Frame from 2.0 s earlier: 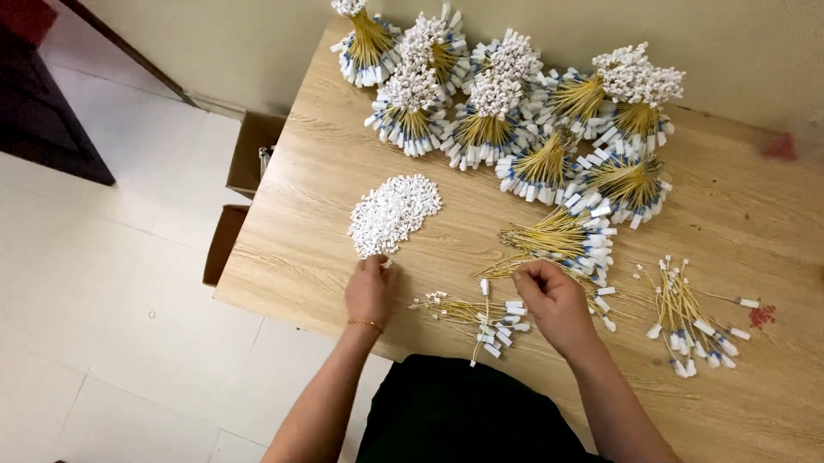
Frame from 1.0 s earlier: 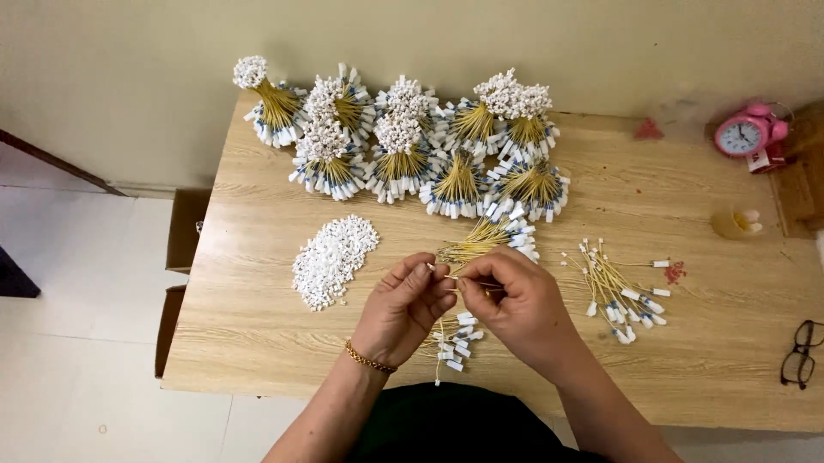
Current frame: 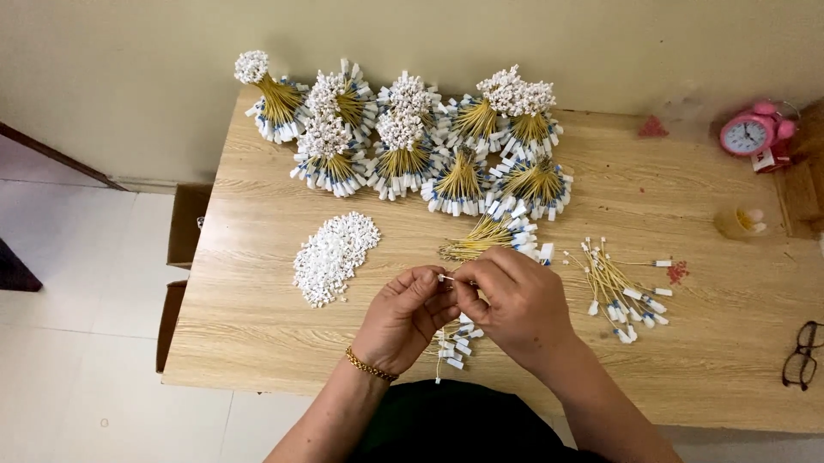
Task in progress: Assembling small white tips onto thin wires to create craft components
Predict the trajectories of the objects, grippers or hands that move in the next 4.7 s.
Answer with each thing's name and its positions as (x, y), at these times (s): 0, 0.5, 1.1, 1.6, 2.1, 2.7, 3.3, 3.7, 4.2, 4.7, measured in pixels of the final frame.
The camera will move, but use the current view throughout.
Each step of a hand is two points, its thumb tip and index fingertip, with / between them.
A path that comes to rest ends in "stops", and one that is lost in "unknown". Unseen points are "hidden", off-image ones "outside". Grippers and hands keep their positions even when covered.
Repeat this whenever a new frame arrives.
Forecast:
yellow wire with white connector: (479, 279) (478, 280) (475, 285) (461, 276) (482, 274) (483, 276) (481, 285) (442, 280) (417, 330) (427, 319)
pale wire with white connector and tip: (440, 346) (440, 346) (440, 346) (440, 346) (440, 346) (440, 346) (440, 346) (440, 346) (437, 328) (456, 312)
left hand: (429, 276)/(442, 274) (430, 273)/(441, 276) (437, 275)/(441, 279) (424, 264)/(435, 268) (427, 270)/(438, 270) (427, 272)/(437, 271) (432, 275)/(440, 274) (413, 296)/(417, 296) (415, 350)/(413, 348) (420, 340)/(417, 335)
right hand: (461, 272)/(459, 282) (462, 273)/(463, 286) (457, 274)/(458, 283) (454, 279)/(454, 279) (460, 271)/(466, 282) (463, 273)/(465, 283) (458, 275)/(459, 284) (438, 296)/(441, 292) (429, 303)/(446, 311) (458, 289)/(463, 295)

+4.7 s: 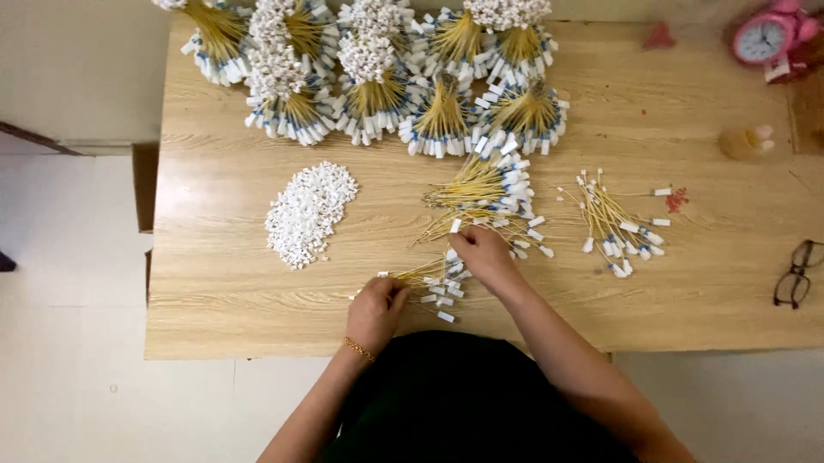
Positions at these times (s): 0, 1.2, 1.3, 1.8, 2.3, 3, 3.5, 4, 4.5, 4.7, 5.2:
yellow wire with white connector: (416, 271) (433, 286) (434, 285) (430, 283) (430, 283) hidden hidden hidden hidden hidden hidden
yellow wire with white connector: hidden hidden hidden hidden (515, 243) (475, 254) (463, 247) (455, 274) (463, 265) (460, 268) (467, 266)
left hand: (410, 293)/(407, 289) (416, 298)/(424, 286) (416, 296)/(424, 285) (397, 334)/(380, 296) (397, 305)/(391, 302) (480, 260)/(477, 242) (412, 263)/(418, 266) (426, 279)/(423, 281) (361, 268)/(353, 259) (327, 267)/(322, 258) (328, 262)/(324, 262)
right hand: (446, 239)/(452, 244) (534, 226)/(536, 215) (536, 224)/(537, 212) (531, 246)/(531, 242) (513, 255)/(518, 244) (513, 263)/(508, 242) (529, 238)/(525, 214) (436, 271)/(431, 274) stops

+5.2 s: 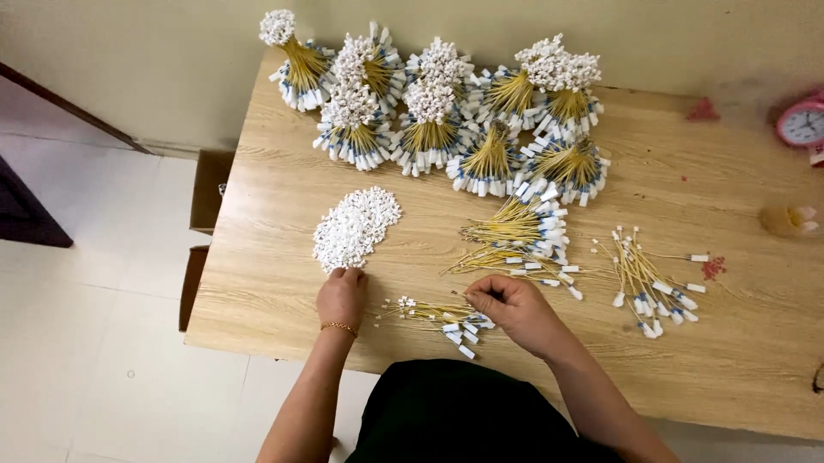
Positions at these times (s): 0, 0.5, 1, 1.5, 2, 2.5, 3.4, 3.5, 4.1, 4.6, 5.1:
yellow wire with white connector: (500, 298) (528, 269) (534, 272) (522, 274) (522, 281) (520, 283) (520, 284) (520, 283) (523, 282) stops
left hand: (364, 278)/(360, 278) (474, 267)/(478, 257) (479, 264)/(484, 263) (461, 253)/(473, 253) (464, 260)/(477, 260) (465, 261)/(475, 264) (467, 265)/(472, 261) (469, 266)/(474, 262) (470, 268)/(477, 263) (461, 256)/(470, 254) (466, 259)/(473, 256)
right hand: (468, 296)/(467, 298) (498, 269)/(497, 268) (500, 267)/(497, 263) (499, 271)/(500, 268) (498, 265)/(499, 275) (495, 267)/(497, 279) (494, 276)/(495, 283) (494, 275)/(496, 283) (491, 271)/(491, 281) (494, 273)/(490, 269) (496, 269)/(502, 277)

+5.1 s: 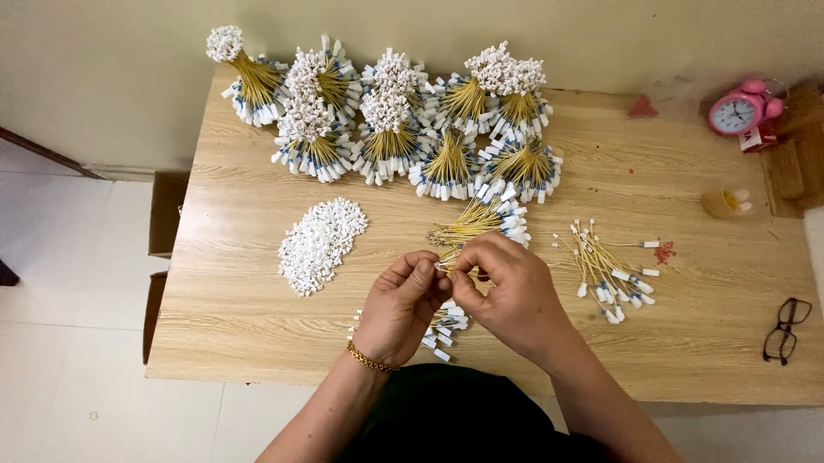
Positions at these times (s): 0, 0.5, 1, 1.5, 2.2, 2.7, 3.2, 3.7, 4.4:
yellow wire with white connector: (475, 274) (474, 273) (461, 280) (422, 311) (424, 296) stops
yellow wire with white connector: hidden hidden hidden hidden (529, 271) (482, 256) (464, 253) (449, 265) (472, 258)
left hand: (427, 263)/(435, 258) (427, 265)/(435, 260) (422, 275)/(426, 270) (390, 308)/(388, 306) (392, 303)/(393, 299) (461, 278)/(451, 245) (437, 255)/(436, 236) (459, 270)/(457, 254) (435, 268)/(439, 267)
right hand: (453, 269)/(459, 277) (457, 266)/(462, 278) (438, 273)/(443, 278) (519, 281)/(520, 269) (531, 274)/(530, 267) (521, 258)/(517, 250) (500, 261)/(504, 244) (452, 266)/(452, 245) (517, 248)/(511, 239)

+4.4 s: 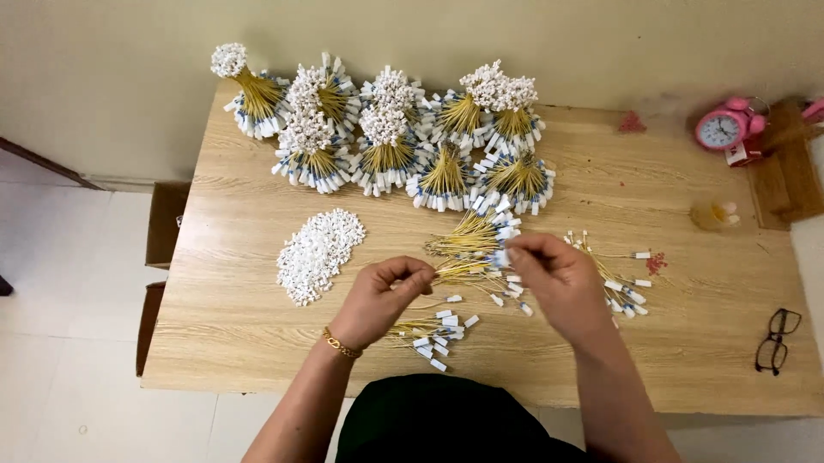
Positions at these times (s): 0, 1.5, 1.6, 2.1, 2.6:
yellow wire with white connector: (469, 266) (472, 285) stops
left hand: (432, 275)/(436, 275) (332, 286)/(329, 282) (332, 285)/(329, 282) (415, 265)/(420, 257) (426, 272)/(437, 265)
right hand: (512, 256)/(505, 248) (447, 286)/(446, 284) (447, 285)/(445, 283) (443, 277)/(448, 274) (452, 272)/(452, 279)

